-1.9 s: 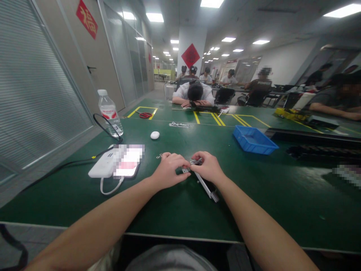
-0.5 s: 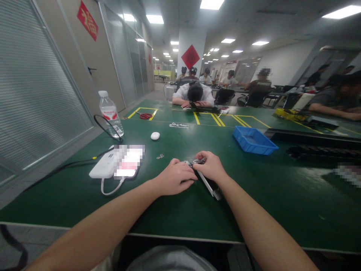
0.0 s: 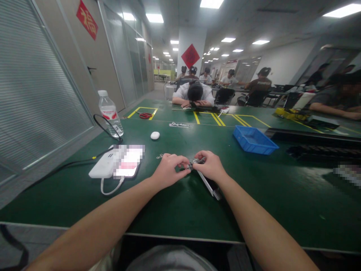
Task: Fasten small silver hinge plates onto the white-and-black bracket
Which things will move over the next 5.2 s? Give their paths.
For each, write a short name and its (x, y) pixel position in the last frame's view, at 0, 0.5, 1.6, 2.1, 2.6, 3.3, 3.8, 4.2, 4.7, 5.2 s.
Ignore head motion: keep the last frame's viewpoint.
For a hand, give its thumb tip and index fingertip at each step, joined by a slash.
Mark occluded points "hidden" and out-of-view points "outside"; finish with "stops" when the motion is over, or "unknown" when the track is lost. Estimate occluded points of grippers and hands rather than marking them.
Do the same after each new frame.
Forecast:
left hand: (188, 171)/(188, 167) (187, 169)/(189, 164) (184, 159)/(186, 156) (185, 166)/(185, 165) (186, 168)/(186, 166) (186, 168)/(186, 166) (187, 167)/(186, 166) (187, 168)/(185, 167) (188, 171)/(184, 168) (188, 172)/(184, 168)

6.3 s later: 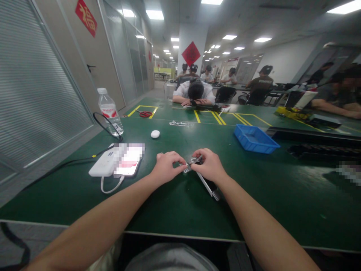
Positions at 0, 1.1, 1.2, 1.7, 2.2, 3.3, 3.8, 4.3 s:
white-and-black bracket: (206, 183) (207, 183) (207, 183) (207, 183) (207, 184) (225, 172) (278, 177) (330, 185)
bunch of small silver hinge plates and nuts: (190, 164) (190, 164) (190, 164) (189, 164) (189, 163) (209, 158) (259, 160) (303, 171)
right hand: (194, 165)/(193, 159) (194, 165)/(192, 159) (194, 165)/(192, 159) (193, 165)/(192, 159) (194, 165)/(193, 159) (214, 156)/(215, 153) (264, 160)/(268, 161) (307, 172)/(302, 169)

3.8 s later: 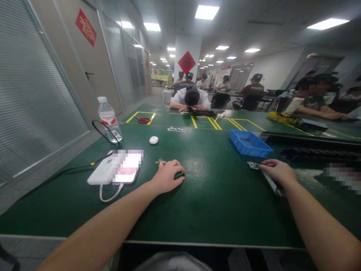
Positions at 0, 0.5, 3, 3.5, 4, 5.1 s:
white-and-black bracket: (271, 181) (315, 187) (324, 195) stops
bunch of small silver hinge plates and nuts: (253, 165) (292, 175) (296, 178) stops
right hand: (260, 164)/(263, 165) (300, 175)/(295, 172) unknown

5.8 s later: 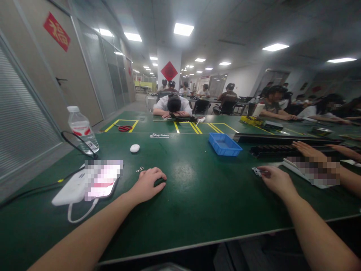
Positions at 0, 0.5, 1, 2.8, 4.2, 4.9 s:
white-and-black bracket: (276, 183) (277, 182) (280, 177) (284, 183) (178, 188) (178, 193)
bunch of small silver hinge plates and nuts: (257, 172) (257, 172) (257, 172) (257, 172) (257, 172) (247, 167)
left hand: (164, 184)/(166, 181) (164, 184)/(166, 181) (165, 184)/(166, 181) (164, 184)/(166, 181) (171, 191)/(178, 180) (172, 196)/(181, 185)
right hand: (263, 177)/(258, 170) (269, 179)/(280, 186) (271, 176)/(279, 180) (281, 175)/(274, 176) (229, 161)/(228, 160) (245, 166)/(247, 166)

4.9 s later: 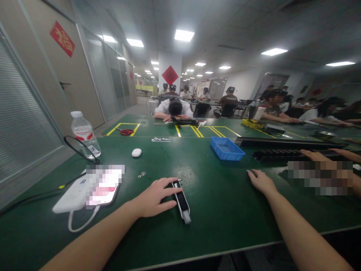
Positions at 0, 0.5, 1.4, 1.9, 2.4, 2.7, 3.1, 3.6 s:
white-and-black bracket: (182, 200) (179, 199) (169, 202) stops
bunch of small silver hinge plates and nuts: (251, 172) (191, 167) (168, 171) (168, 171) (166, 172) (165, 171) (168, 171) (171, 172)
left hand: (175, 203)/(184, 191) (174, 205)/(183, 191) (156, 178)/(152, 169) (151, 175)/(144, 167) (158, 180)/(157, 168) (162, 183)/(163, 172) (160, 182)/(161, 170) (162, 184)/(165, 174)
right hand: (249, 171)/(251, 171) (190, 167)/(191, 164) (186, 155)/(178, 158) (183, 175)/(175, 162) (173, 175)/(169, 170) (171, 173)/(169, 172) (176, 172)/(173, 171) (181, 174)/(178, 171)

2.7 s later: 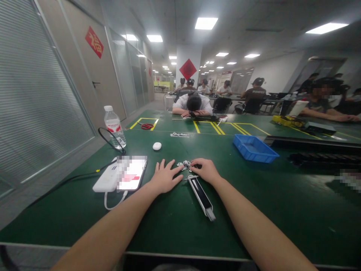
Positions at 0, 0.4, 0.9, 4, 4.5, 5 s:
left hand: (183, 176)/(183, 166) (181, 175)/(181, 164) (183, 178)/(185, 167) (179, 182)/(190, 163) (179, 182)/(190, 163) (177, 178)/(187, 163)
right hand: (191, 168)/(190, 167) (197, 167)/(193, 165) (201, 169)/(199, 167) unknown

